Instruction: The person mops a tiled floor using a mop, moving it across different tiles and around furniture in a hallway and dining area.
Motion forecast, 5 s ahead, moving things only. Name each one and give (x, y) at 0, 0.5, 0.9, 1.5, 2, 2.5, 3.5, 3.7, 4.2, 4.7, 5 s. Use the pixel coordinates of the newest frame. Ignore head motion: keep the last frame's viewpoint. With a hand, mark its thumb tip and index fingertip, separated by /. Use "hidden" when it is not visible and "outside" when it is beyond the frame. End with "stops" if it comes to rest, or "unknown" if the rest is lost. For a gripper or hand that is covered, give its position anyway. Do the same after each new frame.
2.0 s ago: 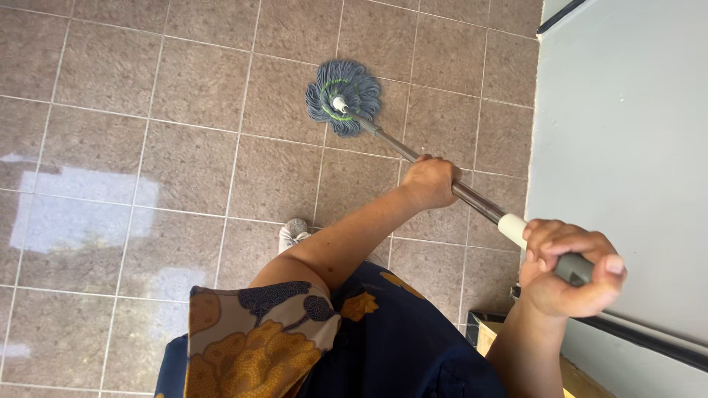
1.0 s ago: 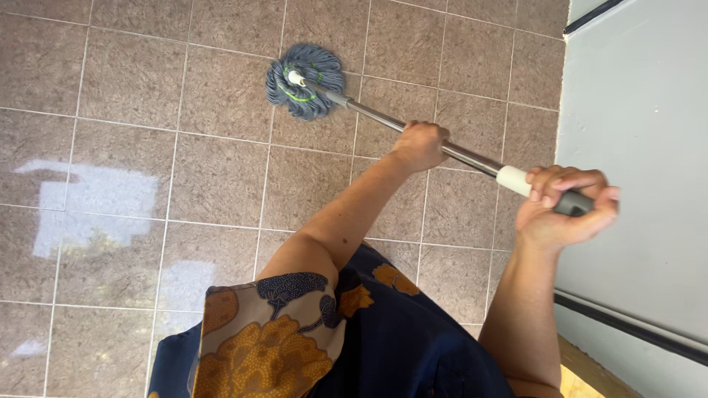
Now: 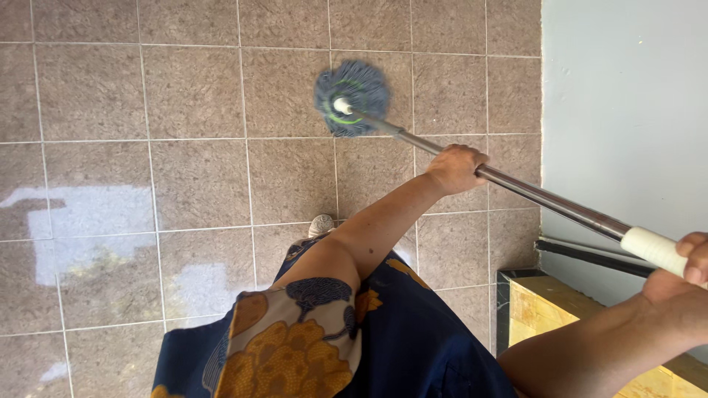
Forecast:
gray string mop with metal handle: (486, 172) (475, 169) (534, 161) (620, 169) (585, 144) (573, 149) (515, 148) (531, 158) (425, 150) (527, 201) (545, 200)
left hand: (481, 177)/(476, 175) (469, 174)/(462, 173) (522, 152)/(513, 161) (609, 176)/(579, 174) (570, 147)/(560, 145) (555, 158)/(545, 153) (509, 149)/(505, 146) (525, 162)/(523, 158) (428, 154)/(421, 153) (518, 200)/(508, 198) (537, 205)/(529, 204)
right hand: outside/(701, 290) outside outside outside outside/(693, 199) outside outside/(646, 234) outside (643, 179)/(604, 186) outside/(699, 299) outside/(699, 315)

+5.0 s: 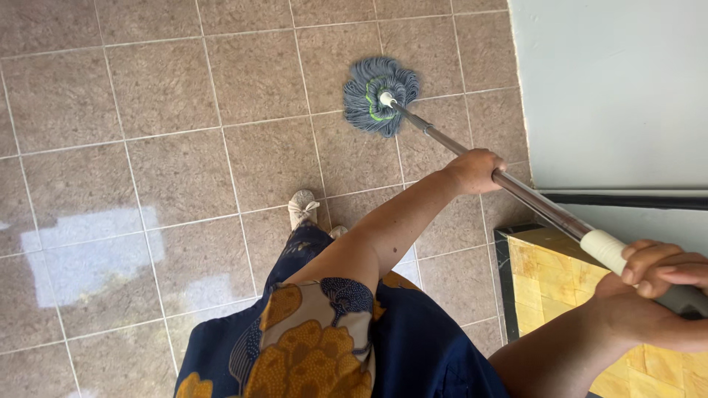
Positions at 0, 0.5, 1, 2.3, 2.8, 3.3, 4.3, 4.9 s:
gray string mop with metal handle: (502, 178) (419, 165) (397, 152) (324, 133) (437, 149) (424, 140) (372, 139) (381, 160)
left hand: (500, 183)/(492, 182) (417, 166)/(416, 162) (401, 158)/(395, 153) (334, 133)/(329, 136) (440, 151)/(437, 153) (420, 144)/(416, 147) (376, 131)/(375, 130) (387, 153)/(383, 160)
right hand: outside/(657, 284) (644, 275)/(577, 246) (602, 229)/(539, 223) (511, 158)/(464, 171) (652, 265)/(595, 239) (685, 178)/(624, 182) (518, 217)/(472, 201) (607, 249)/(539, 232)

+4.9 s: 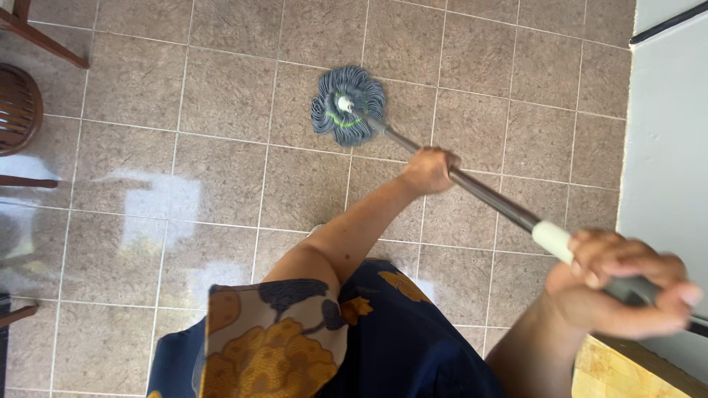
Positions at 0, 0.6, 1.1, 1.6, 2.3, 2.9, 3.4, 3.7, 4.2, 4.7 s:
gray string mop with metal handle: (458, 177) (438, 178) (424, 133) (422, 163) (412, 158) (410, 192) (409, 166) (412, 169) (409, 142) (382, 155)
left hand: (455, 176)/(449, 181) (437, 176)/(432, 176) (424, 132)/(420, 131) (414, 163)/(413, 162) (411, 152)/(407, 152) (413, 183)/(407, 181) (410, 159)/(411, 160) (412, 168)/(414, 170) (412, 143)/(410, 143) (387, 157)/(381, 158)
right hand: (681, 300)/(612, 270) (643, 289)/(570, 276) (588, 194)/(529, 194) (642, 222)/(576, 223) (605, 220)/(537, 226) (543, 305)/(492, 295) (515, 266)/(485, 255) (544, 284)/(499, 259) (612, 212)/(539, 196) (578, 197)/(525, 201)

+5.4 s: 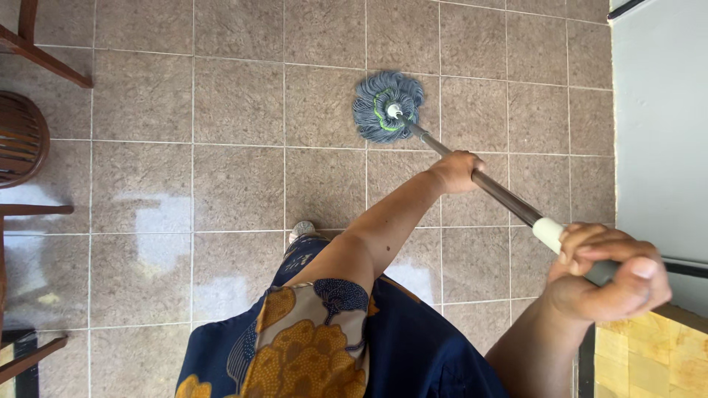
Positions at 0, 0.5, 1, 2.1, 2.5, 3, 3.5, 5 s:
gray string mop with metal handle: (482, 180) (405, 149) (379, 139) (350, 82) (434, 90) (477, 84) (317, 33) (308, 31)
left hand: (479, 181)/(475, 183) (401, 151)/(401, 149) (390, 143)/(387, 146) (353, 97)/(350, 95) (425, 98)/(424, 99) (468, 100)/(467, 98) (321, 51)/(321, 51) (314, 54)/(312, 56)
right hand: (640, 271)/(619, 249) (586, 202)/(539, 203) (551, 205)/(498, 201) (502, 90)/(471, 100) (622, 131)/(576, 137) (660, 138)/(610, 135) (450, 27)/(424, 38) (467, 2)/(436, 20)

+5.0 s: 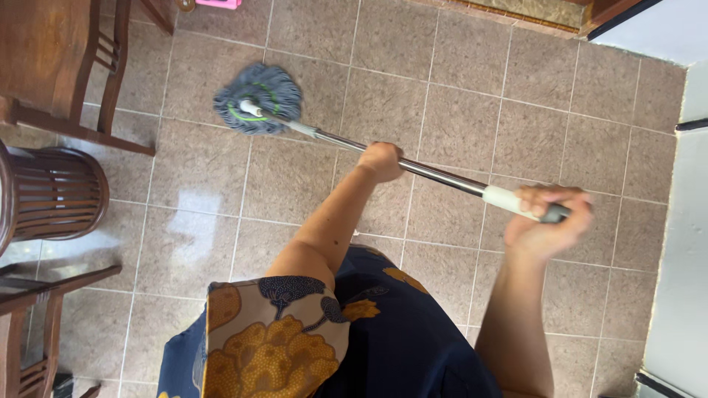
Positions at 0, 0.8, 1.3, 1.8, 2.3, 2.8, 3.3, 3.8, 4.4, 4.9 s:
gray string mop with metal handle: (407, 165) (518, 265) (467, 226) (400, 207) (382, 185) (423, 229) (394, 172) (383, 177) (393, 204) (345, 177)
left hand: (402, 168)/(398, 167) (512, 264)/(507, 262) (464, 222)/(458, 216) (402, 200)/(396, 197) (384, 173)/(386, 167) (425, 226)/(422, 215) (390, 161)/(389, 157) (382, 164)/(383, 160) (391, 198)/(386, 195) (365, 168)/(359, 165)
right hand: (591, 203)/(553, 208) outside outside/(644, 334) (562, 306)/(518, 299) (479, 271)/(455, 265) (612, 346)/(559, 330) (490, 232)/(464, 233) (486, 231)/(460, 235) (566, 263)/(518, 266) (461, 265)/(429, 267)

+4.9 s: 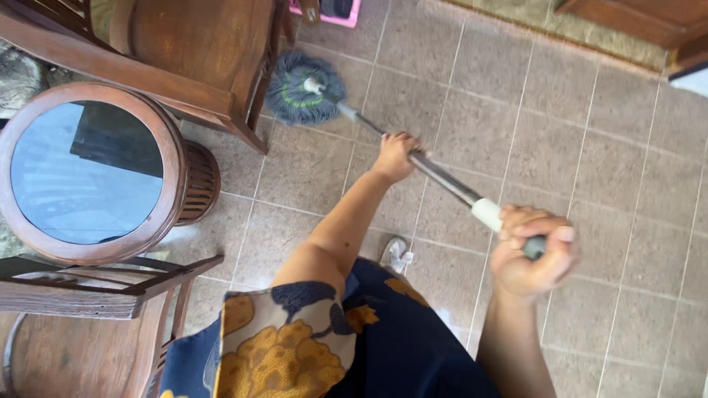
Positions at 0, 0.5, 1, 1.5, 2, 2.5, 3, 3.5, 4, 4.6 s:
gray string mop with metal handle: (420, 161) (503, 196) (394, 177) (479, 208) (470, 208) (422, 207) (426, 175) (420, 211) (392, 175) (390, 182)
left hand: (425, 159)/(419, 156) (496, 198)/(493, 197) (401, 180)/(394, 170) (480, 219)/(479, 204) (463, 212)/(461, 208) (419, 208)/(414, 207) (430, 179)/(427, 165) (428, 215)/(414, 212) (402, 179)/(397, 173) (399, 184)/(396, 182)
right hand: (561, 234)/(524, 237) outside/(671, 305) (587, 222)/(547, 231) outside/(673, 345) (704, 289)/(682, 300) (654, 245)/(616, 254) (590, 269)/(555, 256) (597, 330)/(547, 310) (472, 243)/(467, 243) (485, 262)/(461, 251)

